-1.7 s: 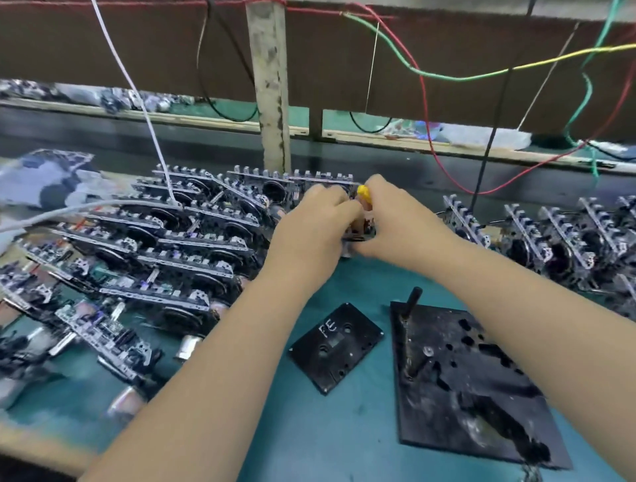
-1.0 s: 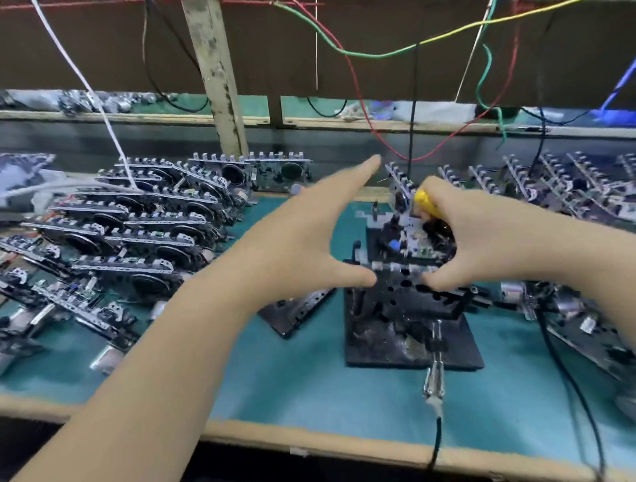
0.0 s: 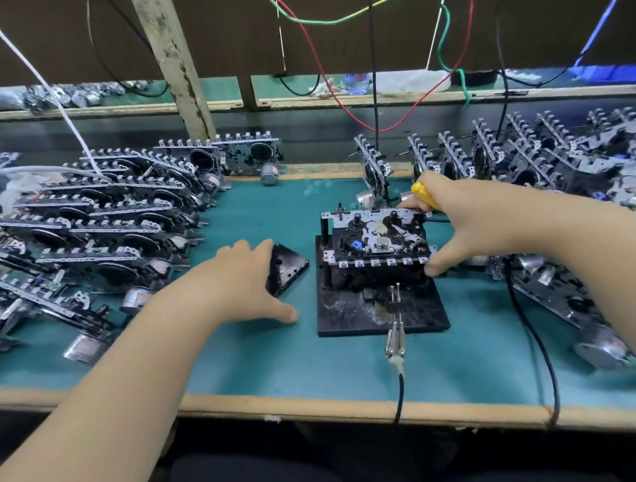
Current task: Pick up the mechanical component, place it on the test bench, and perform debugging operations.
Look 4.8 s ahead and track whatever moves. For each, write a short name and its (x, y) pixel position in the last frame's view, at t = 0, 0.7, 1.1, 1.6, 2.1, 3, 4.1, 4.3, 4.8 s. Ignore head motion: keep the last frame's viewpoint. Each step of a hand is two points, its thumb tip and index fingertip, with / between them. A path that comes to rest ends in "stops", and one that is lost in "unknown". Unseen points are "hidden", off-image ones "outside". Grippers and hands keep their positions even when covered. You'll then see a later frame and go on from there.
yellow-handled screwdriver: (420, 191) (462, 191) (464, 206) (465, 217) (504, 230) (430, 168) (416, 178) (414, 176) (397, 182)
black cassette tape marked FE: (281, 268) (385, 217) (385, 217) (376, 217) (377, 220) (377, 215) stops
metal cassette deck mechanism: (376, 240) (385, 245) stops
metal test probe with black cable: (396, 343) (396, 343) (396, 343) (397, 329) (391, 294) (393, 285) stops
left hand: (302, 307)/(279, 230) (362, 236)/(381, 212) (365, 263)/(383, 219) (406, 308)/(387, 236) (404, 289)/(384, 237) (390, 281)/(382, 234) stops
right hand: (422, 278)/(426, 210) (429, 228)/(455, 208) (431, 216)/(455, 217) (427, 227)/(453, 223) (451, 240)/(451, 214) (416, 178)/(429, 139) (400, 185)/(414, 155) (396, 185)/(412, 156) (394, 160)/(378, 117)

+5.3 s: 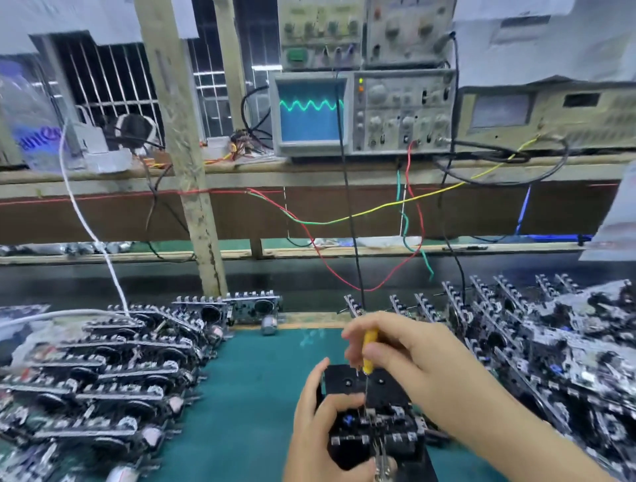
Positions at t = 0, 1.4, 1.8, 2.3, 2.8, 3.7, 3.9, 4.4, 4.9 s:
yellow-handled screwdriver: (369, 365) (447, 431) (445, 436) (441, 432) (442, 433) (545, 413) (532, 426) (504, 449) (497, 447)
black cassette tape marked FE: (365, 384) (377, 390) (378, 388) (378, 386) (377, 386) hidden hidden hidden hidden
metal cassette deck mechanism: (373, 420) (382, 424) (383, 422) (383, 421) (381, 420) (374, 369) (363, 423) (327, 467) (324, 467)
metal test probe with black cable: (383, 465) (379, 475) (381, 474) (384, 470) (382, 469) outside stops
left hand: (395, 466)/(372, 410) outside/(375, 409) outside/(379, 412) (400, 469)/(376, 406) (401, 463)/(370, 404) (398, 360)/(388, 320) (364, 379)/(396, 369) (314, 427)/(355, 377) (321, 436)/(341, 372)
right hand: (363, 345)/(344, 341) (412, 446)/(423, 422) (410, 447)/(425, 418) (411, 440)/(417, 419) (416, 441)/(420, 425) (566, 415)/(547, 408) (559, 428)/(527, 420) (534, 447)/(501, 447) (520, 435)/(495, 442)

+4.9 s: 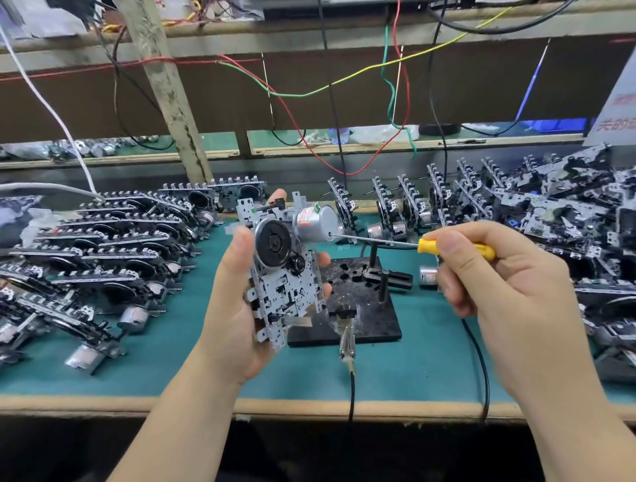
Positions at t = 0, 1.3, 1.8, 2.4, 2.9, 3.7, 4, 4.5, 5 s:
yellow-handled screwdriver: (427, 246) (422, 253) (431, 252) (501, 254) (442, 247) (397, 235) (398, 238) (403, 254) (401, 244)
black cassette tape marked FE: hidden hidden hidden (357, 241) (358, 244) (334, 240) (335, 241) (337, 248) (338, 241)
metal cassette deck mechanism: (281, 270) (288, 274) (297, 266) (352, 265) (355, 267) (339, 264) (341, 266) (342, 275) (343, 265)
metal test probe with black cable: (347, 345) (347, 345) (347, 345) (347, 345) (347, 345) (346, 343) (346, 296) (344, 286) (343, 298)
left hand: (267, 226)/(305, 214) (301, 258)/(290, 211) (314, 253)/(299, 216) (373, 289)/(364, 215) (375, 289)/(368, 216) (348, 324)/(334, 248) (352, 302)/(337, 257) (316, 296)/(308, 233) (356, 300)/(333, 249)
right hand: (447, 234)/(427, 244) (432, 241)/(439, 258) (446, 245)/(448, 256) (507, 249)/(519, 255) (459, 240)/(444, 243) (363, 277)/(378, 253) (362, 289)/(379, 257) (382, 284)/(360, 250) (359, 283)/(375, 254)

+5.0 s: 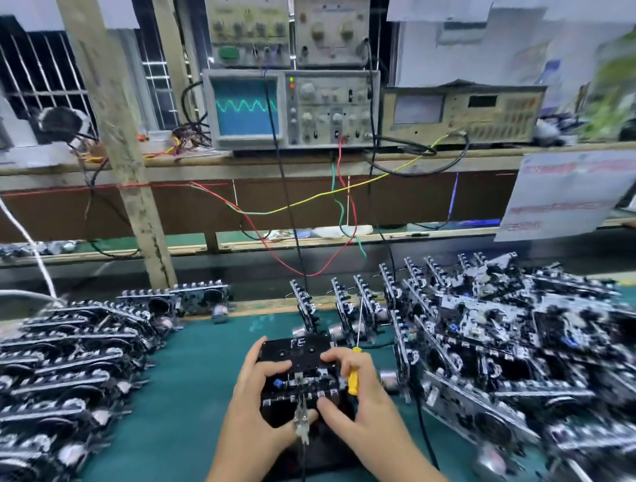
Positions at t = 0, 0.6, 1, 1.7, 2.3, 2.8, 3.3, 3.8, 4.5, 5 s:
yellow-handled screwdriver: (356, 355) (356, 355) (357, 353) (357, 360) (368, 366) (376, 361) (374, 360) (374, 360) (378, 348) (325, 346)
black cassette tape marked FE: (297, 354) (301, 355) (301, 354) (302, 355) (302, 354) (302, 354) (302, 354) (301, 354) (300, 356) (217, 401)
metal test probe with black cable: (302, 421) (299, 420) (296, 420) (296, 420) (296, 420) (298, 420) (298, 421) (299, 421) (307, 481) (307, 481)
left hand: (317, 420)/(293, 362) (317, 425)/(293, 363) (313, 426)/(290, 363) (314, 424)/(290, 360) (318, 424)/(293, 363) (318, 426)/(292, 360) (318, 423)/(294, 362) (317, 423)/(294, 364) (314, 361)/(300, 333) (211, 424)/(203, 408)
right hand: (319, 399)/(332, 368) (320, 398)/(332, 368) (321, 397)/(335, 369) (320, 397)/(339, 380) (321, 404)/(342, 380) (320, 400)/(349, 372) (317, 402)/(346, 371) (319, 400)/(347, 372) (326, 400)/(353, 367) (323, 393)/(318, 371)

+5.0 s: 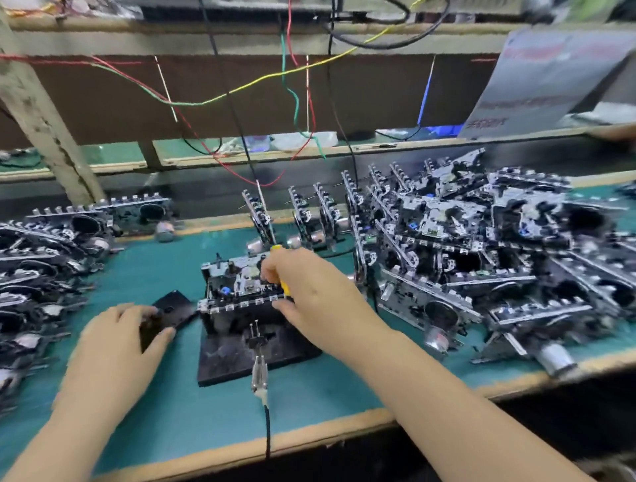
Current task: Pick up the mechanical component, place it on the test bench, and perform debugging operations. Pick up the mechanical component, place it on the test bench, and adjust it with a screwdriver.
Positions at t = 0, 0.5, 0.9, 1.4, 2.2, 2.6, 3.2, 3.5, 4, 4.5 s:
yellow-handled screwdriver: (277, 250) (443, 189) outside (446, 171) (160, 193) (174, 195) (255, 229) (253, 250) (255, 255) (263, 250)
black cassette tape marked FE: (167, 316) (165, 320) (163, 323) (160, 327) (160, 327) (160, 327) (160, 327) (160, 327) (160, 327) (153, 311)
metal cassette deck mechanism: (243, 284) (354, 219) outside hidden hidden hidden hidden hidden hidden hidden
metal cassette deck mechanism: (142, 216) (142, 216) (142, 216) (142, 216) (141, 214) (164, 219) (245, 268) (245, 283) (248, 291) (254, 286)
left hand: (166, 337)/(155, 323) (329, 212)/(324, 179) (613, 180)/(617, 149) (392, 227)/(404, 211) (113, 216)/(128, 189) (129, 207)/(146, 203) (188, 297)/(168, 202) (205, 319)/(202, 229) (210, 319)/(207, 235) (216, 320)/(209, 245)
right hand: (277, 298)/(269, 276) (389, 231)/(433, 196) outside (507, 301)/(528, 289) (158, 214)/(152, 197) (167, 221)/(165, 199) (248, 297)/(235, 237) (260, 309)/(251, 257) (255, 316)/(252, 262) (263, 316)/(257, 256)

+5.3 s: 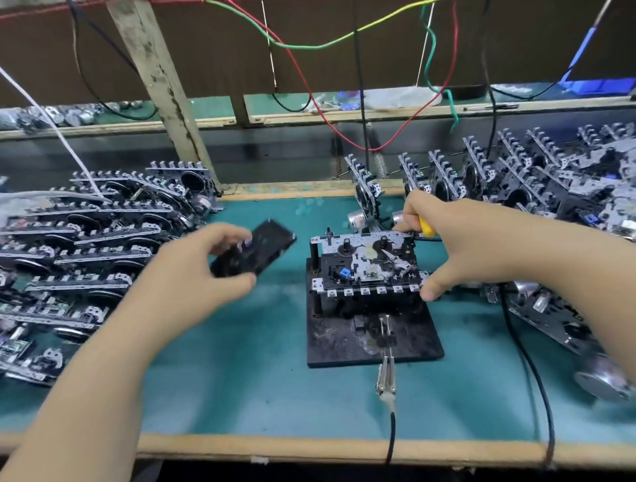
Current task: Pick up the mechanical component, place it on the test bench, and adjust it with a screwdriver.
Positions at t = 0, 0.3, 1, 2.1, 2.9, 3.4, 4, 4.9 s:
yellow-handled screwdriver: (424, 224) (447, 202) (456, 244) (504, 222) (408, 211) (396, 210) (383, 211) (377, 194)
black cassette tape marked FE: (253, 250) (369, 237) (368, 240) (368, 239) (367, 242) (368, 242) (367, 242) (362, 243)
metal cassette deck mechanism: (368, 264) (376, 270) (381, 275) (385, 269) (375, 289) (374, 291) (377, 292) (381, 276)
metal test probe with black cable: (387, 379) (387, 379) (387, 379) (380, 319) (383, 310) (386, 313) (384, 312) (380, 323)
left hand: (256, 278)/(256, 239) (346, 259)/(366, 242) (357, 297)/(365, 251) (400, 318)/(379, 255) (382, 306)/(371, 257) (385, 306)/(372, 258) (383, 305)/(371, 260) (390, 309)/(372, 253)
right hand: (420, 304)/(405, 234) (418, 263)/(427, 216) (421, 253)/(445, 252) (489, 222)/(438, 197) (390, 220)/(404, 199) (381, 216)/(391, 198) (384, 190)/(370, 155) (352, 197)/(341, 171)

